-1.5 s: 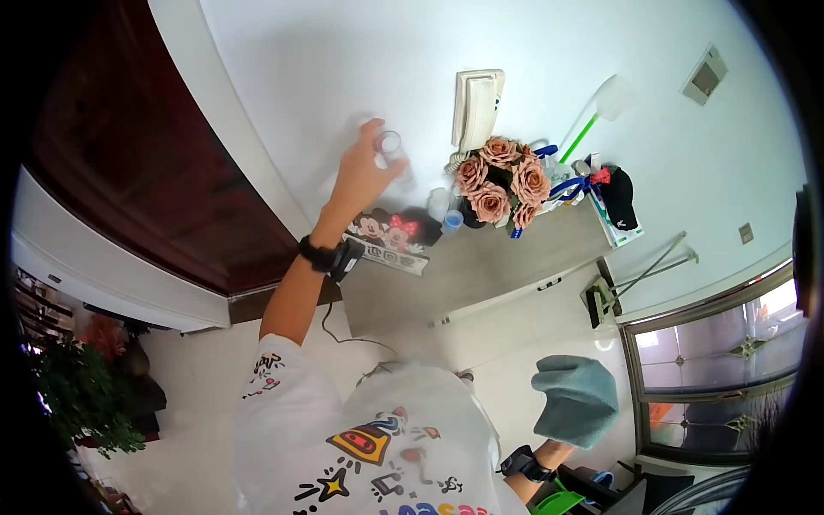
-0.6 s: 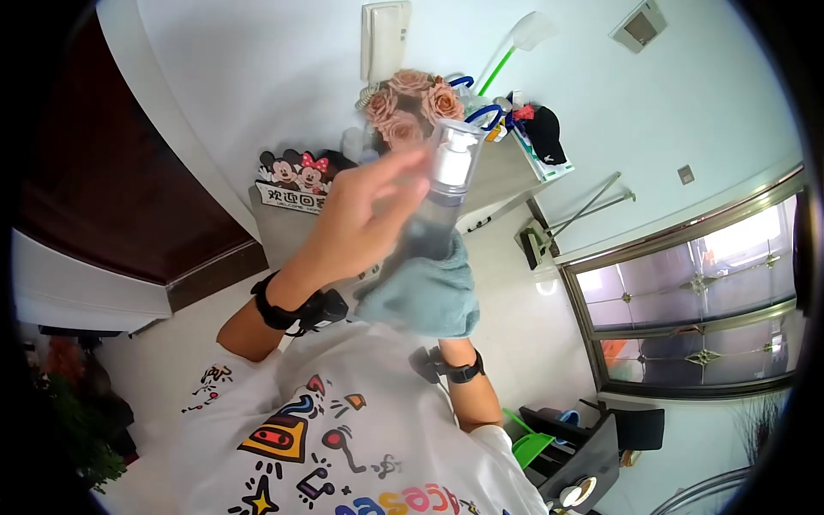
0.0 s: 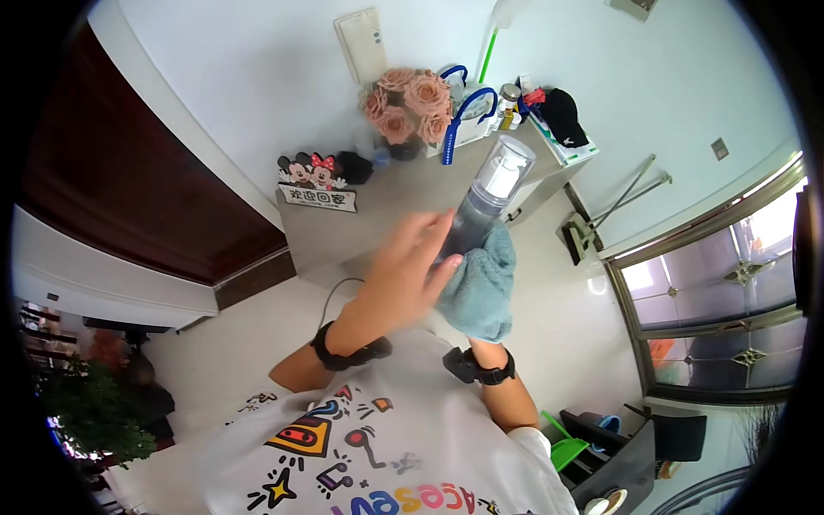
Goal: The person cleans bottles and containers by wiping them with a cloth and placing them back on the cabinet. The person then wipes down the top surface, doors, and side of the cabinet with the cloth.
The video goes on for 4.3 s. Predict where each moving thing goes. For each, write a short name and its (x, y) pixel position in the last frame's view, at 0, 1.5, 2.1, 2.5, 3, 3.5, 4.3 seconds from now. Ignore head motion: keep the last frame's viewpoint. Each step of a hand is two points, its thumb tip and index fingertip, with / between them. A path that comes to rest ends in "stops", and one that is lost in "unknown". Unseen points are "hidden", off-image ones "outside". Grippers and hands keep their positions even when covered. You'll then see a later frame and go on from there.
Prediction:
clear pump bottle with white base: (478, 214) (499, 260) (481, 276) (488, 306) (461, 258) (467, 247) (538, 280)
teal cleaning cloth: (480, 286) (553, 308) (522, 304) (547, 285) (538, 284) (508, 309) (515, 339)
left hand: (453, 260)/(452, 211) (433, 299)/(437, 279) (440, 322)/(445, 299) (456, 333)/(458, 304) (401, 251)/(395, 209) (472, 226)/(467, 169) (590, 273)/(594, 220)
right hand: (436, 264)/(450, 237) (517, 309)/(529, 280) (508, 288)/(523, 256) (553, 264)/(556, 245) (514, 274)/(519, 251) (476, 314)/(481, 287) (476, 324)/(485, 304)

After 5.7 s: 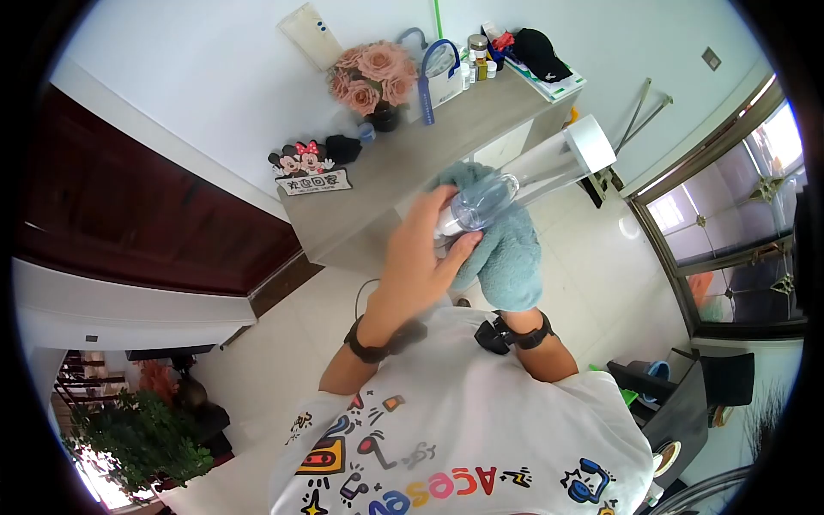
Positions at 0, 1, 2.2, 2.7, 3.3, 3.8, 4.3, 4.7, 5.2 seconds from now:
clear pump bottle with white base: (518, 183) (521, 209) (463, 189) (458, 173) (461, 185) (456, 193) (519, 162) (514, 181) (526, 210)
teal cleaning cloth: (505, 251) (544, 221) (500, 259) (500, 258) (491, 261) (484, 269) (519, 217) (516, 241) (563, 218)
left hand: (469, 234)/(454, 190) (478, 267)/(489, 237) (463, 223)/(472, 150) (473, 218)/(465, 158) (468, 212)/(461, 161) (458, 225)/(472, 169) (457, 229)/(455, 201) (485, 242)/(478, 206) (491, 268)/(481, 229)
right hand: (468, 242)/(469, 215) (510, 220)/(518, 188) (458, 261)/(470, 208) (460, 257)/(461, 231) (453, 268)/(455, 247) (446, 271)/(446, 250) (487, 205)/(490, 194) (484, 230)/(481, 204) (543, 209)/(550, 187)

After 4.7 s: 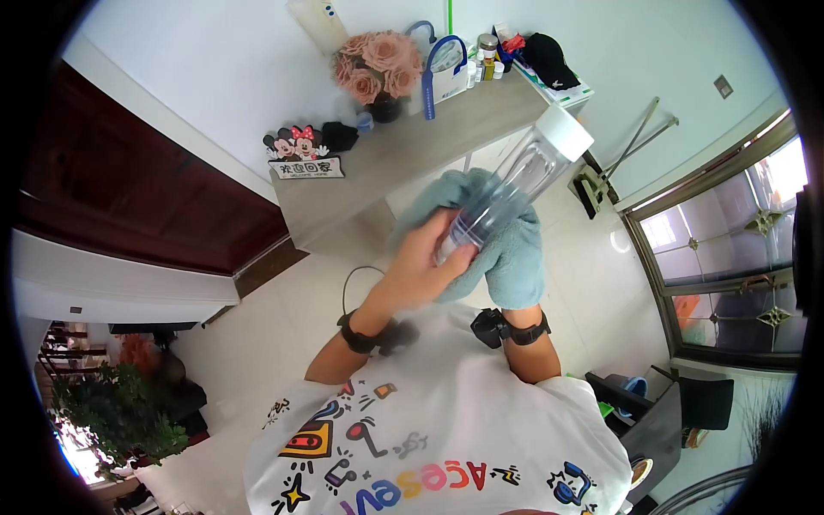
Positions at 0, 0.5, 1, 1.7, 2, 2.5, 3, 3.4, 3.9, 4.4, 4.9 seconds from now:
clear pump bottle with white base: (510, 191) (518, 220) (516, 188) (507, 160) (558, 172) (537, 171) (531, 163) (441, 231) (530, 174) (529, 180) (488, 184)
teal cleaning cloth: (505, 251) (556, 233) (509, 243) (493, 230) (538, 221) (547, 225) (550, 219) (546, 209) (544, 225) (549, 209) (568, 209)
left hand: (473, 250)/(469, 212) (476, 277)/(470, 236) (472, 258)/(463, 235) (480, 214)/(445, 171) (470, 233)/(475, 203) (496, 285)/(501, 271) (509, 242)/(504, 201) (502, 240)/(495, 193) (490, 243)/(491, 187) (485, 235)/(482, 186) (439, 211)/(420, 160)
right hand: (473, 236)/(473, 210) (536, 222)/(546, 200) (478, 245)/(476, 226) (474, 237)/(479, 207) (511, 207)/(520, 177) (512, 211)/(527, 172) (513, 205)/(546, 161) (512, 210)/(532, 166) (512, 208)/(522, 164) (537, 191)/(537, 152) (553, 205)/(568, 183)

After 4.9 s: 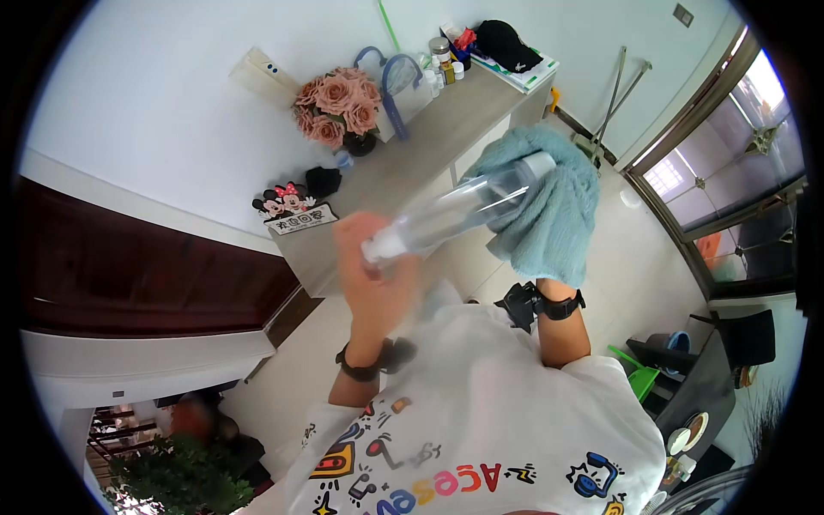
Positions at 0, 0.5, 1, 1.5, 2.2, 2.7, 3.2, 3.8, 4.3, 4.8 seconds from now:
clear pump bottle with white base: (458, 209) (426, 203) (343, 170) (338, 160) (331, 170) stops
teal cleaning cloth: (547, 209) (533, 238) (502, 241) (562, 250) (608, 263) (606, 263) (556, 225) (535, 231) (515, 162) (484, 145)
small blue jar with white label: (342, 161) (342, 161) (342, 161) (342, 161) (342, 161) (342, 161) (342, 161) (342, 161) (342, 161) (368, 163)
left hand: (414, 252)/(377, 215) (356, 215)/(335, 185) (308, 159)/(265, 142) (340, 147)/(310, 137) (326, 164)/(314, 155) (314, 157)/(307, 149) (507, 245)/(508, 230) (484, 237)/(481, 233) (386, 169)/(372, 162) (369, 165)/(353, 154)
right hand: (530, 210)/(542, 181) (508, 226)/(508, 211) (506, 232)/(505, 234) (586, 201)/(594, 206) (616, 245)/(608, 225) (609, 237)/(602, 223) (539, 222)/(536, 200) (525, 214)/(524, 190) (498, 163)/(494, 147) (474, 148)/(463, 136)

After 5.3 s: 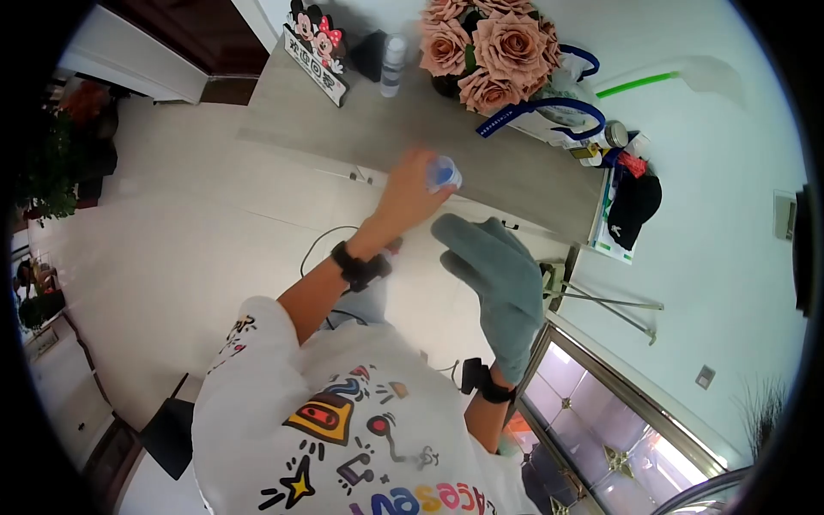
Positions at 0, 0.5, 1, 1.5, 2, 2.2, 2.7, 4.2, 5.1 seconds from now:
teal cleaning cloth: (502, 283) (393, 352) (280, 412) (289, 418) (410, 396) (444, 386) (530, 369) (221, 360) (217, 373)
small blue jar with white label: (443, 175) (346, 297) (227, 369) (221, 401) (385, 396) (438, 379) (531, 370) (178, 382) (178, 394)
left hand: (446, 187)/(437, 155) (336, 309)/(335, 244) (210, 382)/(200, 350) (198, 428)/(183, 423) (347, 436)/(379, 431) (403, 400)/(449, 406) (512, 395)/(557, 376) (183, 421)/(145, 418) (176, 422)/(148, 428)
right hand: (487, 276)/(510, 246) (346, 320)/(374, 273) (222, 378)/(222, 337) (243, 402)/(241, 357) (374, 392)/(402, 355) (415, 376)/(445, 335) (512, 346)/(539, 309) (188, 354)/(175, 327) (196, 373)/(183, 348)

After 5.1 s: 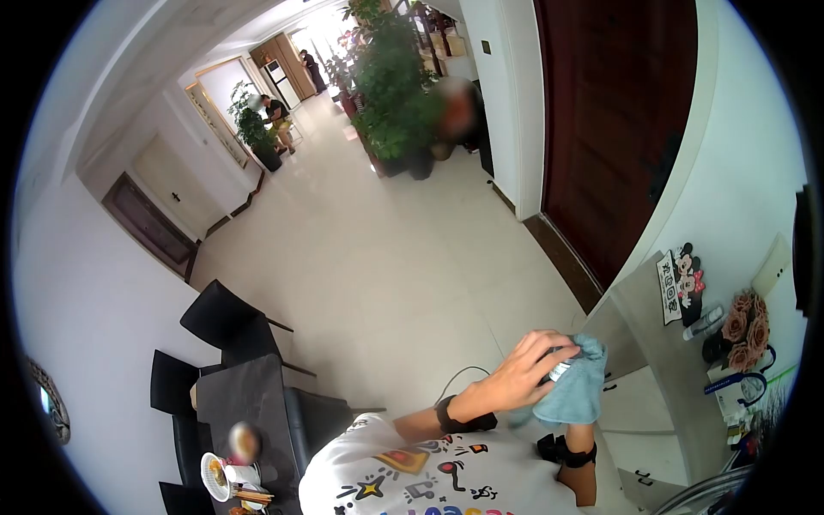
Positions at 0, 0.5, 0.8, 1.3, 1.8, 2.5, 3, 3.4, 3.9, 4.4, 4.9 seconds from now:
teal cleaning cloth: (575, 386) (577, 394) (576, 397) (591, 406) (637, 446) (631, 441) (630, 434) (632, 422) (625, 437) (640, 431) (620, 414)
small blue jar with white label: (559, 366) (552, 374) (569, 373) (575, 387) (626, 429) (636, 425) (639, 404) (631, 401) (634, 410) (641, 411) (614, 398)
left hand: (548, 375)/(574, 350) (547, 396)/(555, 350) (560, 393)/(572, 354) (570, 407)/(582, 372) (617, 444)/(642, 417) (631, 456)/(665, 414) (624, 433)/(666, 394) (614, 426)/(661, 391) (627, 425)/(662, 404) (628, 424)/(669, 406) (605, 417)/(637, 387)
right hand: (556, 372)/(564, 352) (548, 385)/(567, 365) (547, 382)/(566, 359) (571, 403)/(592, 378) (618, 425)/(647, 401) (622, 431)/(636, 399) (612, 415)/(633, 393) (638, 402)/(639, 383) (608, 427)/(626, 412) (632, 417)/(647, 398) (610, 409)/(621, 389)

